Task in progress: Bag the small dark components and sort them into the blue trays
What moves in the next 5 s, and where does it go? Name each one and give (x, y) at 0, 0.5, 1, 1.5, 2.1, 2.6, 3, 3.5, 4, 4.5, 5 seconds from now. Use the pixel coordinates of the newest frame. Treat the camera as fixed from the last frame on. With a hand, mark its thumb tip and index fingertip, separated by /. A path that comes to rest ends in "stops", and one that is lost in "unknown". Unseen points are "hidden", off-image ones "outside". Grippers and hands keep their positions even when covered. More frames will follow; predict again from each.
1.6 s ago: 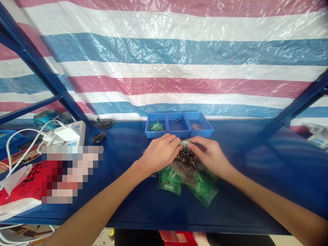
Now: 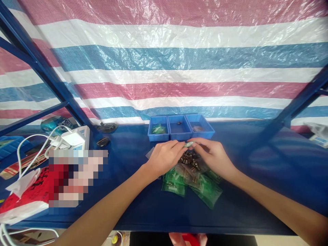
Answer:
small green zip bag: (189, 145) (188, 148) (184, 140) (175, 129) (158, 129) stops
left hand: (185, 149)/(185, 144) (192, 158)/(188, 142) (182, 148)/(187, 135) (169, 134)/(173, 127) (169, 138)/(174, 133) (133, 149)/(133, 137) (125, 149)/(124, 140) (181, 149)/(180, 147) (181, 150)/(181, 146) (179, 150)/(179, 150) (179, 141)/(178, 142)
right hand: (193, 143)/(188, 144) (192, 146)/(194, 156) (191, 148)/(187, 145) (192, 147)/(187, 137) (195, 149)/(192, 150) (194, 150)/(190, 150) (195, 149)/(190, 149) (191, 153)/(183, 150) (188, 154)/(182, 153) (188, 153)/(183, 151) (190, 152)/(182, 141)

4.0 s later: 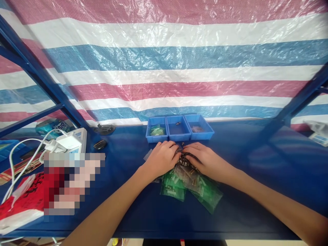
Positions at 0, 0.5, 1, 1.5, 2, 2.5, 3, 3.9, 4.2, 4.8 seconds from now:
small clear zip bag: hidden hidden (177, 149) (185, 147) (187, 146) (188, 149) (185, 145) (177, 148) (177, 148) (178, 145)
left hand: (180, 153)/(180, 148) (178, 153)/(178, 153) (177, 143)/(177, 145) (182, 145)/(185, 146) (184, 153)/(189, 147) (186, 154)/(187, 145) (181, 146)/(181, 135) (175, 151)/(176, 145) (174, 149)/(178, 146) (175, 142)/(177, 140)
right hand: (187, 157)/(181, 156) (187, 156)/(182, 154) (189, 154)/(181, 144) (191, 149)/(190, 154) (189, 152)/(188, 156) (193, 144)/(189, 142) (190, 145)/(190, 151) (185, 158)/(179, 158) (185, 158)/(179, 158) (188, 155)/(180, 143)

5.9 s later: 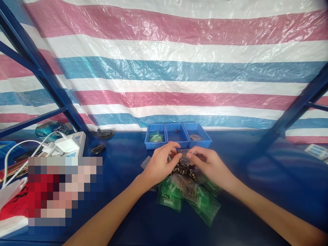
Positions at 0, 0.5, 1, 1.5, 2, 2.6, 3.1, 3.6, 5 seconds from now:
small clear zip bag: (184, 154) (184, 153) (182, 151) (182, 151) (187, 151) (197, 133) (197, 137) stops
small clear zip bag: hidden hidden hidden hidden hidden (172, 159) (172, 159) (169, 159) (185, 153)
left hand: (181, 155)/(182, 151) (181, 158)/(185, 154) (185, 160)/(183, 147) (183, 154)/(181, 148) (183, 159)/(186, 154) (169, 147)/(173, 141) (168, 154)/(172, 151) (168, 160)/(169, 157) (183, 162)/(186, 157)
right hand: (187, 153)/(188, 161) (188, 154)/(184, 158) (190, 154)/(184, 154) (187, 154)/(185, 156) (188, 155)/(189, 161) (202, 135)/(200, 129) (186, 161)/(180, 159) (184, 164)/(180, 164) (187, 157)/(191, 163)

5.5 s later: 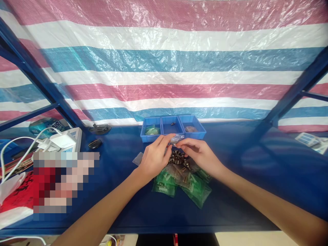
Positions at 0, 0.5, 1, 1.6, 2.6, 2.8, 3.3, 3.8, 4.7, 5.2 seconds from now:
small clear zip bag: (177, 139) (177, 143) (179, 146) (191, 129) stops
small green zip bag: hidden hidden hidden hidden (188, 145) (180, 149) (176, 146) (178, 149) (177, 143) (179, 143)
left hand: (171, 146)/(175, 136) (173, 145)/(177, 142) (179, 153)/(179, 140) (173, 185)/(177, 155) (172, 152)/(177, 151) (172, 152)/(178, 144) (170, 145)/(173, 145) (177, 154)/(180, 142) (173, 147)/(177, 139) (176, 147)/(177, 137)
right hand: (181, 146)/(176, 148) (181, 143)/(181, 146) (182, 145)/(179, 151) (199, 126)/(198, 117) (189, 145)/(187, 138) (182, 148)/(181, 140) (180, 148)/(180, 148) (181, 144)/(181, 150) (185, 144)/(180, 138) (182, 143)/(185, 152)

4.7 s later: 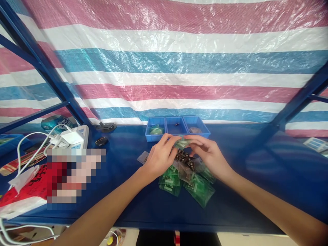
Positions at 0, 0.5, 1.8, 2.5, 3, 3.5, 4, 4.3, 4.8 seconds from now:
small green zip bag: (182, 143) (184, 142) (157, 129) stops
left hand: (178, 147)/(182, 139) (181, 147)/(182, 137) (153, 131)/(155, 130) (176, 148)/(179, 147) (171, 147)/(175, 146) (172, 148)/(176, 146) (179, 152)/(181, 151) (181, 152)/(180, 152) (181, 150)/(181, 148)
right hand: (190, 144)/(185, 138) (187, 143)/(190, 152) (187, 150)/(184, 145) (201, 149)/(196, 146) (194, 147)/(190, 149) (187, 149)/(184, 151) (186, 148)/(183, 148) (185, 149)/(182, 152) (184, 148)/(182, 152)

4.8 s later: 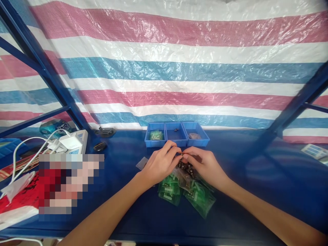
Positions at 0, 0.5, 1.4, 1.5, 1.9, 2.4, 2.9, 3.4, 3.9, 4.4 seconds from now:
left hand: (181, 156)/(181, 154) (179, 154)/(179, 154) (180, 155)/(179, 159) (180, 156)/(180, 158) (178, 157)/(180, 154) (179, 157)/(181, 154) (184, 159)/(183, 161) (183, 156)/(187, 155) (182, 155)/(186, 150) (185, 160)/(190, 157)

